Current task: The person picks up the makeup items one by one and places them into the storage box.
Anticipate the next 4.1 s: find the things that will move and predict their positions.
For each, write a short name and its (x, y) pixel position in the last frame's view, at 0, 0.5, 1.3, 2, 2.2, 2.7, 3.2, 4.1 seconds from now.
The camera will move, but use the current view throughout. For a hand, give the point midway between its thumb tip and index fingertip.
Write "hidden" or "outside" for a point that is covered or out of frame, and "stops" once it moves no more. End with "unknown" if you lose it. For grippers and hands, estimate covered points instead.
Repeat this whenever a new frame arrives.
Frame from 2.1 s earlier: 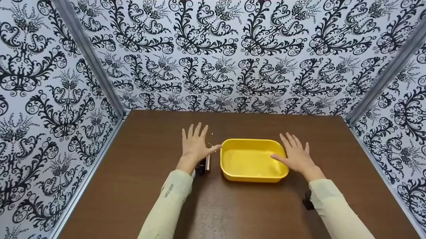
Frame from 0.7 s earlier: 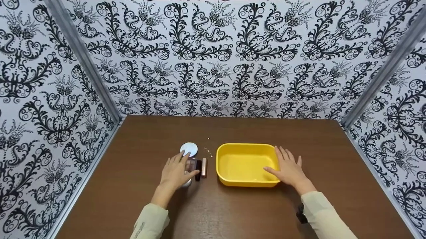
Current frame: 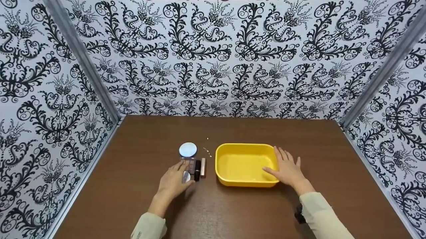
small white cream jar: (186, 177) (186, 177) (185, 179) (185, 177) (186, 176) (189, 170) (195, 162) (214, 154)
left hand: (192, 174) (190, 178) (188, 180) (188, 178) (189, 177) (192, 171) (198, 164) (219, 154)

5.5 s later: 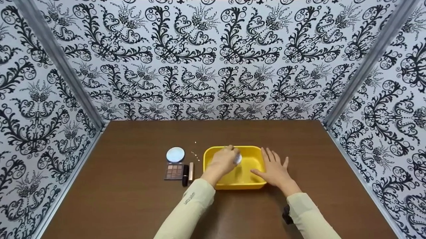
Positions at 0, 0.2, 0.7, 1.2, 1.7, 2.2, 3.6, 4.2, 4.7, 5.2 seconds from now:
small white cream jar: (236, 158) (241, 159) (250, 162) stops
left hand: (239, 161) (243, 161) (253, 163) (254, 163) (256, 168) (254, 163) (189, 142) (179, 153) (179, 157) (179, 156)

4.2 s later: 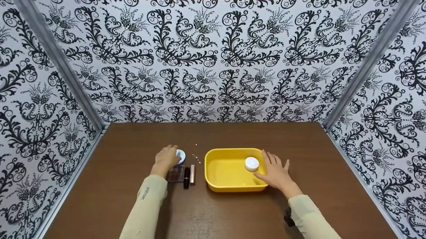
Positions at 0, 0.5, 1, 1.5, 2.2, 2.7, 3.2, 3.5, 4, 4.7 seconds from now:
round pale blue compact: (178, 157) (177, 156) (177, 156) (177, 156) (185, 145) (201, 142) (221, 150) (229, 155) (234, 159) (234, 166)
left hand: (180, 155) (179, 159) (180, 159) (179, 159) (187, 149) (203, 146) (222, 154) (231, 159) (236, 164) (237, 168)

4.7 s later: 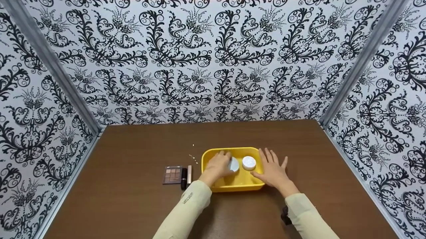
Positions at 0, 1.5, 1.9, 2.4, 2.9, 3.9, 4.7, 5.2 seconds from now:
left hand: (234, 168) (237, 168) (233, 164) (227, 155) (212, 152) (184, 163) (167, 173) (168, 174)

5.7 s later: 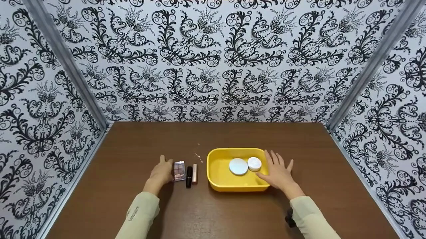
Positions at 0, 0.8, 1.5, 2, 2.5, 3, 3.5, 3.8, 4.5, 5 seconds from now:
square eyeshadow palette: (178, 171) (176, 171) (176, 172) (178, 168) (185, 163) (194, 160) (210, 161) (220, 164) (225, 176) (228, 179)
left hand: (173, 171) (173, 169) (174, 169) (176, 165) (181, 160) (190, 156) (206, 156) (217, 159) (224, 170) (224, 173)

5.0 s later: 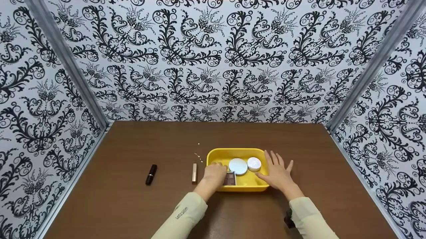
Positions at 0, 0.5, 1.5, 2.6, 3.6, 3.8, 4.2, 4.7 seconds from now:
black lipstick tube: (151, 175) (151, 175) hidden (208, 152) (240, 171) (238, 172) (232, 171) (227, 168)
left hand: (224, 173) (206, 157) (142, 172) (208, 156) (238, 172) (237, 174) (231, 173) (225, 167)

